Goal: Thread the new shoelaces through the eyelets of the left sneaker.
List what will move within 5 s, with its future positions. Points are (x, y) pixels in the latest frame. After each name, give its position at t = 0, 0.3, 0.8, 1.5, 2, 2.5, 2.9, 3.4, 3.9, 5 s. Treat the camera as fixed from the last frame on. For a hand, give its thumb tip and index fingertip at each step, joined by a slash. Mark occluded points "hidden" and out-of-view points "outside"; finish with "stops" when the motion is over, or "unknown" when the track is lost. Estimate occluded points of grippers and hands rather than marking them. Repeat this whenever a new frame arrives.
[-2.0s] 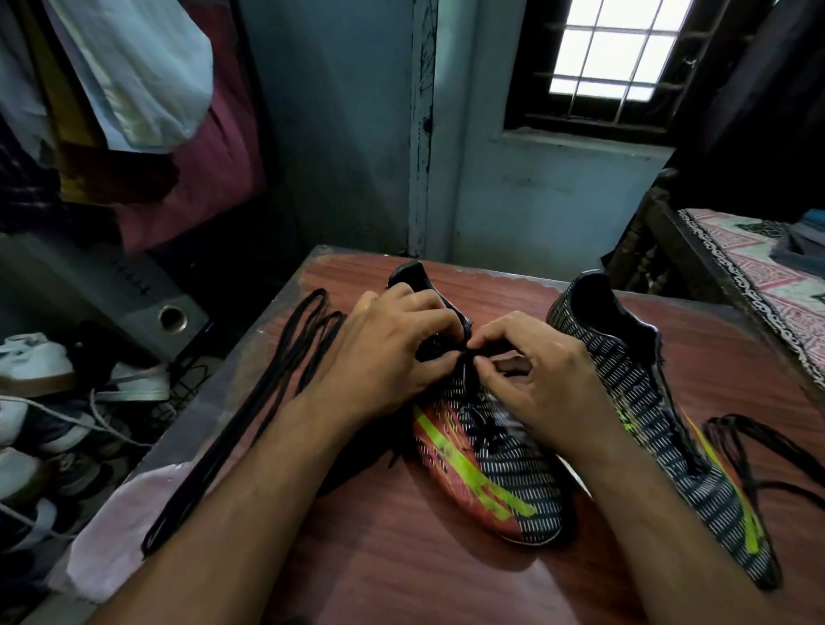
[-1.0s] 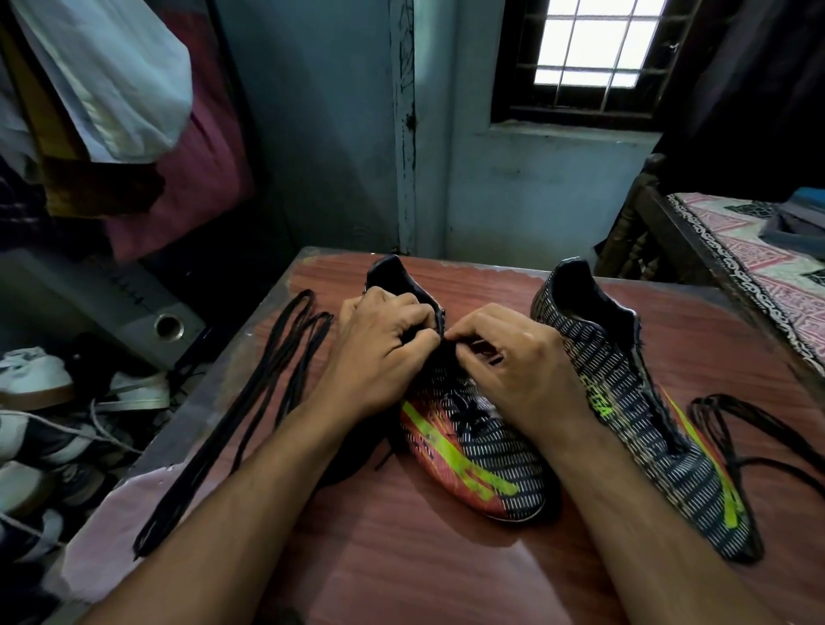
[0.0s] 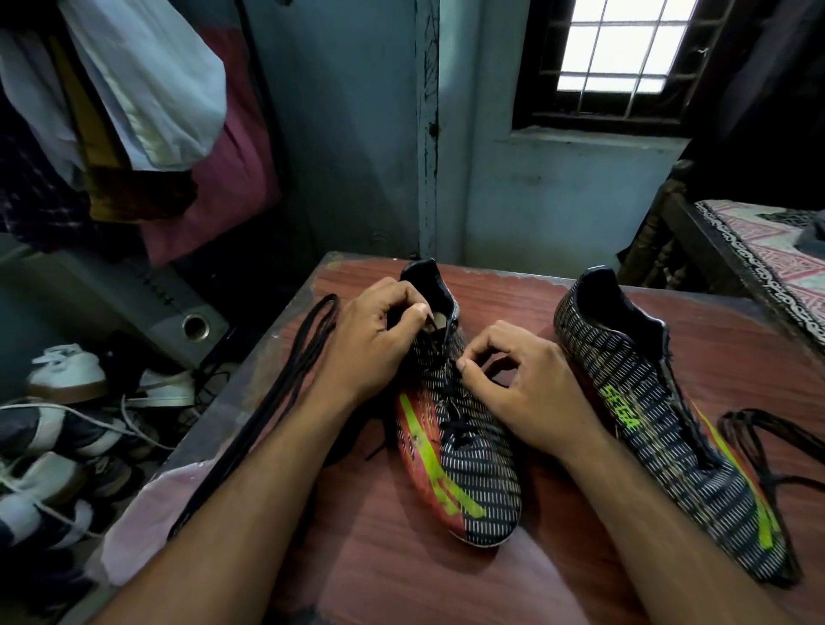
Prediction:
black striped sneaker with orange and neon side: (451, 419) (450, 419) (450, 418) (439, 403) (453, 440) stops
black shoelace: (446, 371) (446, 371) (443, 368) (442, 357) (467, 400) (450, 405) (417, 428) (449, 399) (442, 417) (332, 460)
left hand: (422, 307)/(426, 320) (410, 307)/(433, 296) (411, 332)/(421, 321) (418, 322)/(425, 312) (428, 392)/(458, 355) (451, 327)/(438, 332) (360, 347)/(417, 344) (411, 371)/(423, 355) (379, 340)/(421, 313) (293, 488)/(268, 570)
right hand: (459, 361)/(468, 368) (460, 364)/(470, 370) (460, 370)/(451, 338) (464, 364)/(459, 342) (466, 372)/(441, 348) (456, 375)/(414, 333) (451, 399)/(386, 366) (438, 383)/(409, 348) (433, 379)/(419, 349) (372, 431)/(350, 416)

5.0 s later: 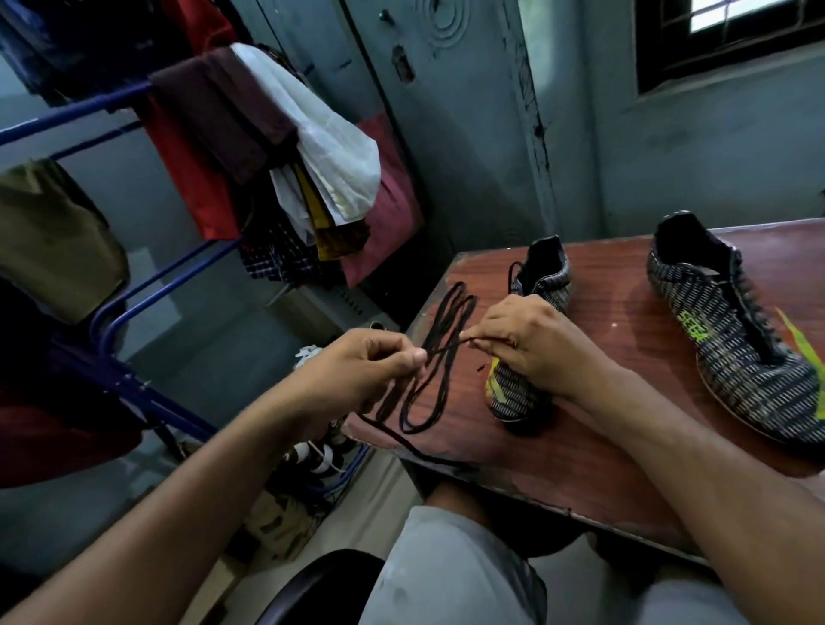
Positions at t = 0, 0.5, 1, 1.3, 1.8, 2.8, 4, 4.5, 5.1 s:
black striped sneaker with orange and neon side: (522, 374) (522, 374) (522, 374) (522, 374) (522, 374) (526, 346) stops
black shoelace: (445, 348) (485, 299) (497, 310) (500, 294) (514, 286) (517, 306) (527, 301) (549, 291) (532, 287)
left hand: (423, 350)/(415, 382) (422, 337)/(432, 358) (449, 303)/(457, 315) (495, 293)/(490, 294) (472, 293)/(477, 284) (508, 303)/(494, 297) (516, 316)/(517, 275) stops
right hand: (469, 338)/(460, 337) (553, 263)/(534, 272) (517, 267)/(519, 275) (507, 302)/(515, 324) (552, 271)/(566, 305) (535, 291)/(519, 289) (539, 266)/(539, 271) (612, 211)/(601, 222) (542, 256)/(551, 264)

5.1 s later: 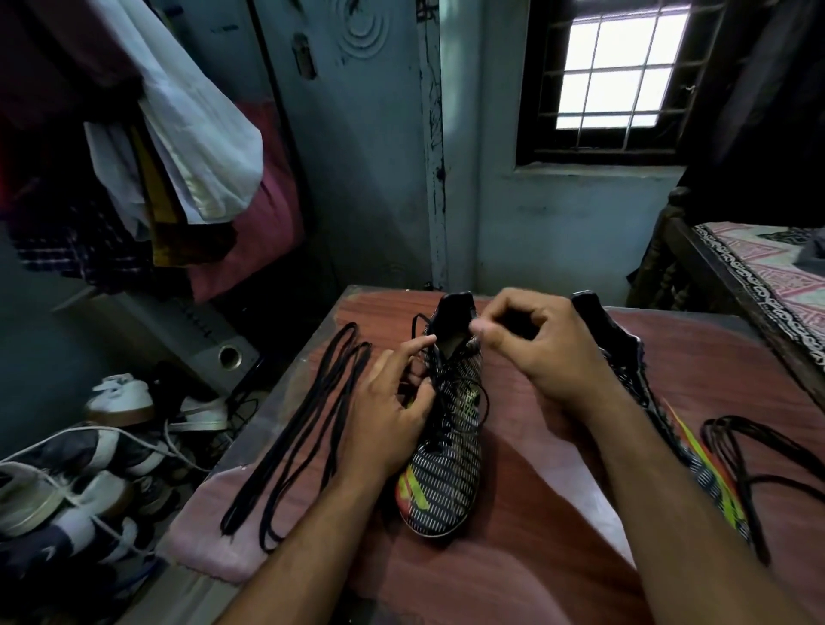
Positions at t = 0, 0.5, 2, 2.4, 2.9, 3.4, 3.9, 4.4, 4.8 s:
black striped sneaker with orange and neon side: (446, 423) (446, 423) (451, 428) (449, 429) (452, 433) (456, 425) (462, 425) (474, 428) (474, 428)
black shoelace: (458, 358) (475, 360) (455, 365) (450, 372) (457, 365) (455, 356) (462, 354) (475, 351) (468, 355)
left hand: (427, 382)/(435, 339) (428, 382)/(437, 337) (421, 374)/(444, 321) (422, 358)/(432, 350) (435, 373)/(441, 349) (431, 367)/(437, 345) (442, 362)/(447, 323) (440, 380)/(452, 378) (449, 379)/(447, 387)
right hand: (472, 323)/(481, 333) (545, 267)/(552, 292) (464, 338)/(472, 341) (463, 354)/(472, 359) (471, 330)/(468, 344) (479, 326)/(488, 337) (469, 306)/(476, 337) (508, 294)/(523, 342) (499, 297)/(521, 350)

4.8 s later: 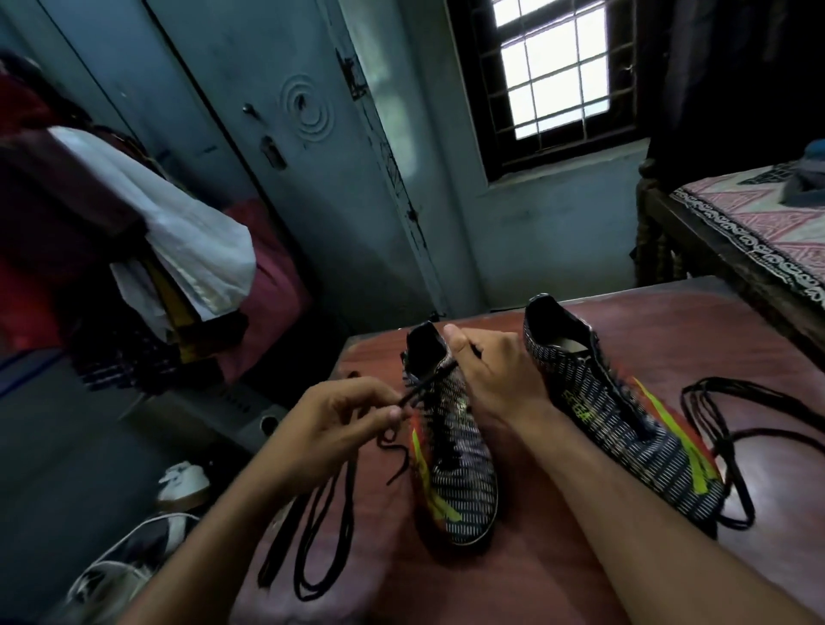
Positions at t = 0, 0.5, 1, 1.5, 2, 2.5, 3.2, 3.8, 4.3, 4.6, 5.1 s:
black shoelace: (425, 384) (419, 424) (419, 406) (428, 379) (436, 378) (437, 379) (446, 374) (445, 372) (447, 357) (454, 351) (450, 359)
left hand: (407, 410)/(408, 417) (421, 408)/(430, 408) (421, 405)/(418, 378) (401, 364)/(414, 352) (426, 373)/(428, 371) (431, 375)/(428, 370) (375, 345)/(399, 344) (382, 346)/(408, 350) (404, 380)/(427, 380) (415, 381)/(409, 387) (421, 383)/(417, 392)
right hand: (449, 325)/(476, 368) (407, 367)/(449, 400) (417, 351)/(460, 388) (447, 375)/(431, 363) (441, 377)/(429, 362) (442, 381)/(435, 362) (459, 357)/(454, 348) (485, 301)/(486, 321) (473, 315)/(473, 335) (493, 313)/(483, 325) (490, 313)/(483, 326)

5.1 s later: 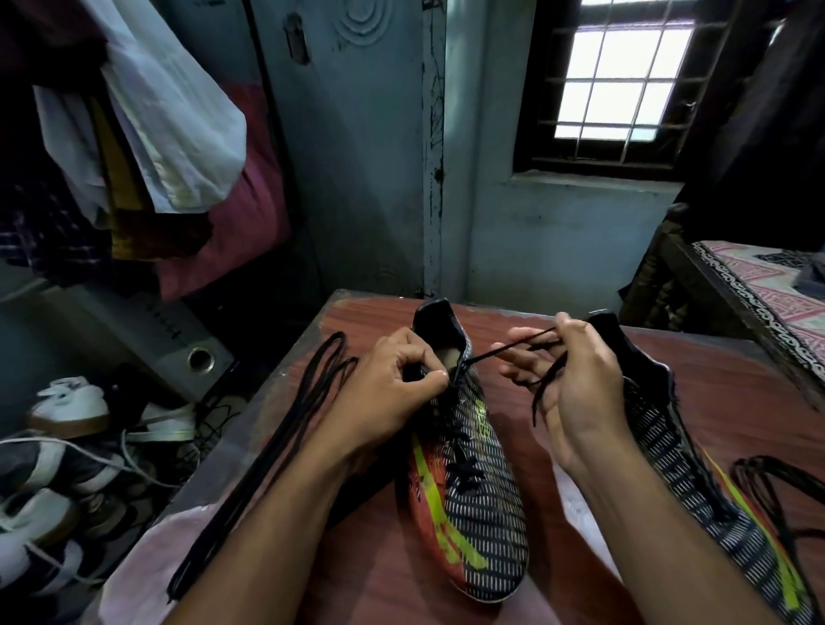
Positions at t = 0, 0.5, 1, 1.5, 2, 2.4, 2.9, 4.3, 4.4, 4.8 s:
black shoelace: (487, 354) (489, 328) (474, 367) (461, 371) (466, 379) (469, 380) (478, 382) (453, 338) (459, 336) (437, 363)
left hand: (447, 374)/(442, 385) (434, 370)/(420, 388) (449, 375)/(445, 385) (450, 377)/(441, 377) (453, 374)/(451, 377) (466, 378)/(452, 376) (470, 371)/(455, 368) (448, 332)/(471, 342) (434, 318)/(467, 329) (457, 326)/(457, 311)
right hand: (557, 314)/(544, 327) (476, 356)/(504, 315) (464, 361)/(476, 366) (468, 365)/(470, 347) (479, 362)/(474, 357) (471, 375)/(471, 352) (487, 370)/(483, 365) (460, 344)/(446, 346) (466, 339)/(448, 339) (448, 366)/(447, 363)

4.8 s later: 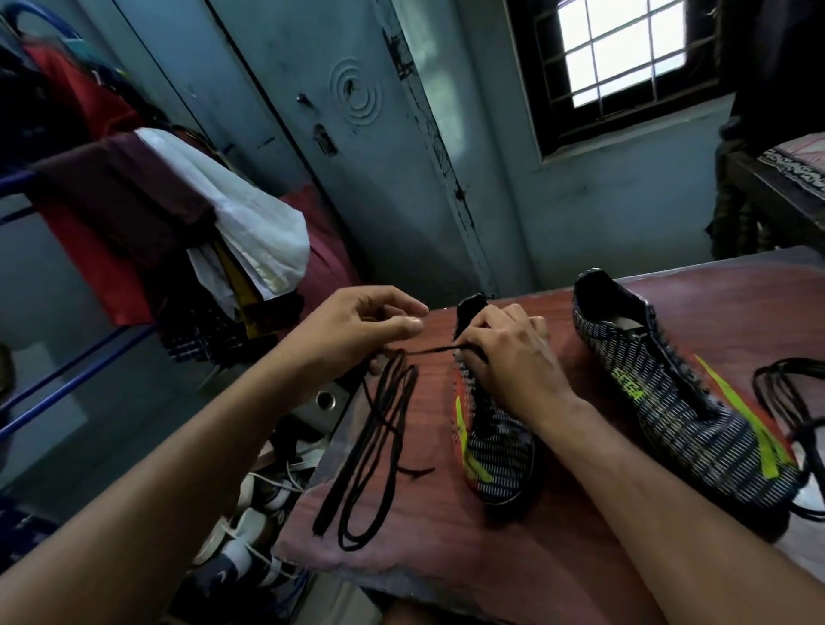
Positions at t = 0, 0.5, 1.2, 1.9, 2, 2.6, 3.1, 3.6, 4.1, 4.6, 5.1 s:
black shoelace: (436, 349) (454, 334) (438, 307) (460, 324) (462, 329) (473, 357) (467, 347) (472, 347) (472, 354) (469, 355) (456, 365)
left hand: (422, 321)/(427, 310) (449, 335)/(450, 343) (335, 290)/(337, 289) (423, 338)/(435, 327) (409, 343)/(423, 333) (422, 343)/(426, 321) (457, 347)/(433, 318) (456, 353)/(462, 334) (457, 355)/(461, 338) (463, 360)/(458, 339) (409, 343)/(410, 341)
right hand: (456, 350)/(459, 349) (461, 333)/(468, 340) (487, 318)/(487, 319) (489, 306)/(489, 312) (495, 312)/(497, 319) (491, 330)/(491, 318) (473, 341)/(470, 337) (483, 341)/(488, 343) (481, 349)/(481, 352) (474, 348)/(468, 347) (470, 355)/(472, 325)

